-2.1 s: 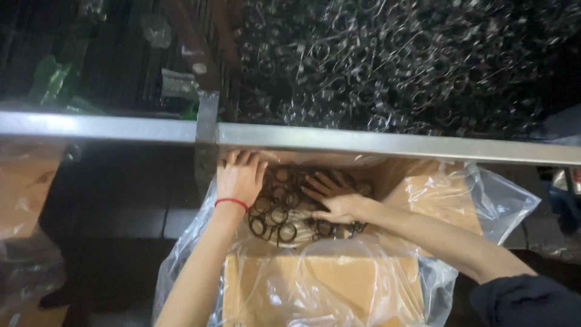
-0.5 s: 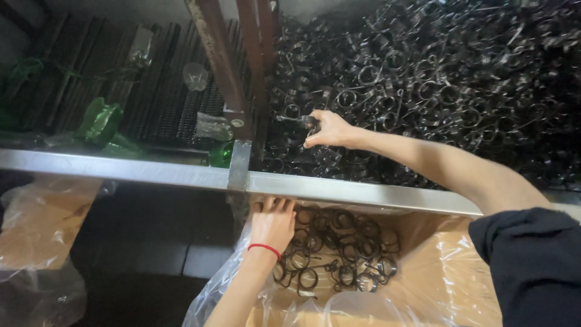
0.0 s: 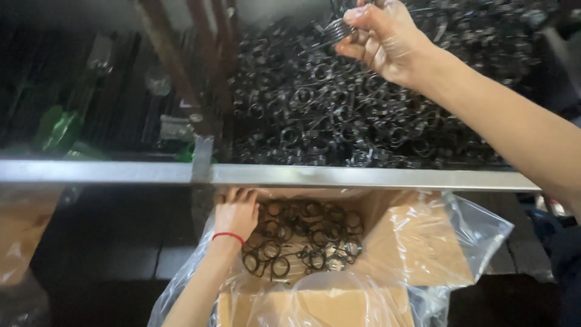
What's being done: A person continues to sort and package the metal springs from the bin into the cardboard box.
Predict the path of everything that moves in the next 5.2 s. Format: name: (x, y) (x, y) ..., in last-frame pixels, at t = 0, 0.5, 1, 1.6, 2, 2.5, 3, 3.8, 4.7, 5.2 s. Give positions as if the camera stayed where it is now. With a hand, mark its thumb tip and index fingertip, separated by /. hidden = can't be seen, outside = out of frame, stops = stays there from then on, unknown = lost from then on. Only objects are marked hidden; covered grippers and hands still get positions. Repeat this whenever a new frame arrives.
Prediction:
small bunch of metal springs: (342, 27) (333, 240) (315, 263) (254, 262) hidden hidden hidden hidden hidden hidden
right hand: (347, 19)/(361, 7) (334, 260)/(324, 233) (316, 297)/(310, 257) (257, 279)/(260, 276) (275, 258)/(275, 252) (298, 253)/(300, 253) (297, 268)/(298, 266) (307, 259)/(311, 260) (301, 231)/(305, 234) (307, 241)/(302, 234)

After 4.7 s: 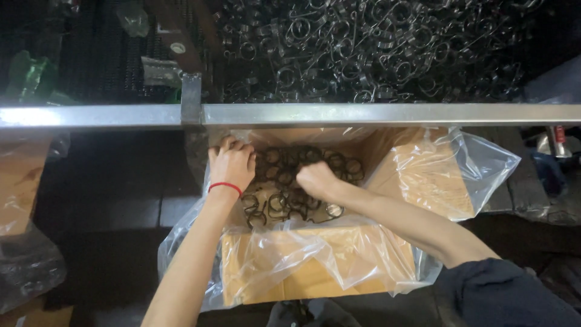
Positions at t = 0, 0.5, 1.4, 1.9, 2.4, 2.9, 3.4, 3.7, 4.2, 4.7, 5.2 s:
metal torsion spring: hidden hidden hidden (367, 177) (367, 177) (370, 170) (362, 166) (362, 195) (368, 215) stops
left hand: (252, 157)/(251, 153) (251, 160)/(250, 154) (265, 171)/(262, 168) (371, 277)/(379, 239) (373, 294)/(370, 270) (287, 203)/(283, 199) (267, 179)/(259, 180) (266, 179)/(259, 179) (264, 179)/(259, 178) (263, 180)/(260, 178) (280, 194)/(272, 192)
right hand: (303, 181)/(307, 184) (309, 191)/(304, 184) (351, 178)/(347, 173) (373, 208)/(371, 193) (378, 201)/(379, 204) (377, 178)/(378, 184) (362, 170)/(362, 174) (363, 207)/(370, 199) (374, 225)/(378, 223) (337, 190)/(336, 187) (350, 192)/(350, 195)

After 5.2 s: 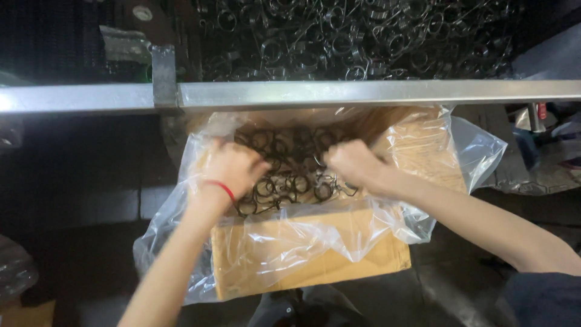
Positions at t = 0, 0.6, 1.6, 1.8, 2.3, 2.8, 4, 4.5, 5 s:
metal torsion spring: hidden (282, 171) (274, 167) (269, 162) (315, 188) (331, 200) stops
metal torsion spring: hidden hidden hidden hidden hidden hidden (311, 173) (320, 160) (341, 159)
metal torsion spring: hidden hidden hidden hidden hidden hidden (283, 158) (278, 144) (288, 142)
left hand: (262, 165)/(254, 165) (330, 236)/(341, 232) (276, 172)/(271, 165) (257, 169)/(260, 171) (312, 200)/(308, 195) (332, 204)/(334, 203) (272, 170)/(279, 154) (273, 164)/(275, 146) (292, 155)/(299, 150)
right hand: (334, 163)/(334, 165) (326, 160)/(338, 159) (327, 151)/(328, 154) (333, 172)/(339, 171) (349, 191)/(348, 192) (380, 231)/(369, 210) (313, 190)/(317, 186) (322, 156)/(319, 161) (346, 170)/(353, 173)

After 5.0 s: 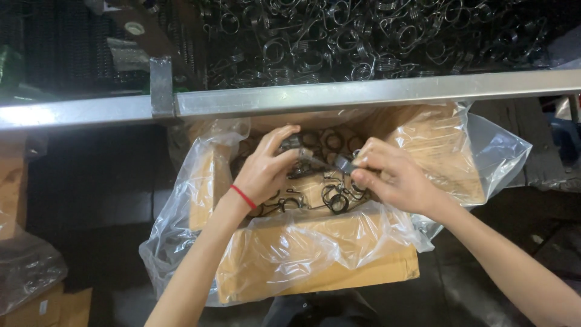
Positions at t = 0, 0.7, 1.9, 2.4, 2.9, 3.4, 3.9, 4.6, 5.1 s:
metal torsion spring: (344, 164) (347, 138) (309, 149) hidden hidden hidden hidden hidden hidden
metal torsion spring: (291, 145) (271, 102) (258, 162) (260, 144) hidden hidden hidden hidden hidden
metal torsion spring: hidden hidden hidden hidden hidden (328, 135) (327, 140) (328, 124) (360, 145)
left hand: (296, 158)/(303, 154) (239, 135)/(297, 117) (256, 173)/(256, 173) (262, 140)/(256, 146) (267, 140)/(258, 141) (295, 179)/(292, 179) (281, 174)/(280, 178) (286, 175)/(287, 172) (327, 150)/(325, 147)
right hand: (349, 175)/(357, 179) (359, 154)/(358, 155) (314, 165)/(317, 164) (324, 158)/(325, 151) (313, 161)/(312, 151) (329, 144)/(322, 133) (317, 143)/(328, 151) (333, 113)/(330, 134) (372, 151)/(366, 149)

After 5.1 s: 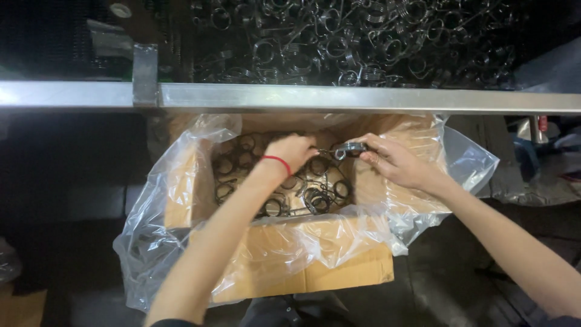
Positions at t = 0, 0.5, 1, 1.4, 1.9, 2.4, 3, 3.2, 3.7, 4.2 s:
metal torsion spring: (352, 148) (332, 137) (324, 135) (325, 142) (341, 157) (341, 157) hidden hidden hidden hidden
metal torsion spring: hidden hidden (316, 196) (316, 196) (317, 203) (318, 193) (318, 170) (315, 175) (308, 165) (298, 165)
left hand: (316, 153)/(314, 150) (275, 176)/(272, 171) (265, 163)/(267, 169) (272, 171)/(272, 177) (252, 223)/(250, 216) (248, 216)/(244, 210) (281, 198)/(277, 198) (280, 190)/(273, 198) (276, 181)/(267, 167) (285, 175)/(286, 179)
right hand: (362, 156)/(355, 153) (328, 133)/(331, 141) (330, 152)/(328, 145) (327, 149)/(328, 150) (326, 214)/(321, 201) (329, 196)/(330, 194) (333, 178)/(332, 175) (321, 181)/(320, 178) (310, 155)/(307, 163) (306, 158)/(304, 167)

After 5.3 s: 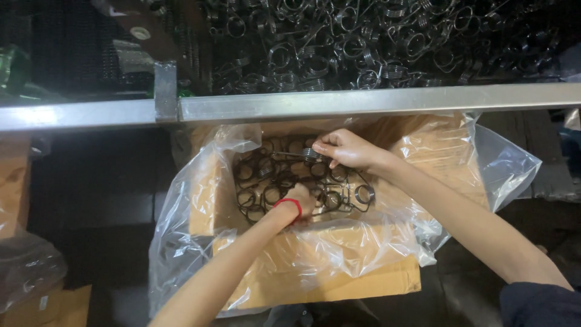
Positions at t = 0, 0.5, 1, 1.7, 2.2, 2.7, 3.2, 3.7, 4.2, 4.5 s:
metal torsion spring: (310, 154) (312, 155) (308, 154) (337, 143) hidden hidden hidden hidden hidden hidden
metal torsion spring: (310, 192) (309, 207) (317, 212) stops
left hand: (313, 198)/(302, 193) (308, 203)/(300, 206) (265, 176)/(260, 169) (271, 158)/(272, 157) (260, 154)/(277, 143) (233, 163)/(221, 133) (235, 156)/(222, 134) (237, 155)/(223, 136) stops
right hand: (315, 146)/(313, 151) (312, 153)/(314, 153) (317, 144)/(321, 153) (337, 154)/(337, 150) (339, 170)/(349, 158) (349, 227)/(352, 230) (369, 189)/(374, 181) (338, 193)/(349, 188) (325, 224)/(321, 201) (345, 223)/(341, 207)

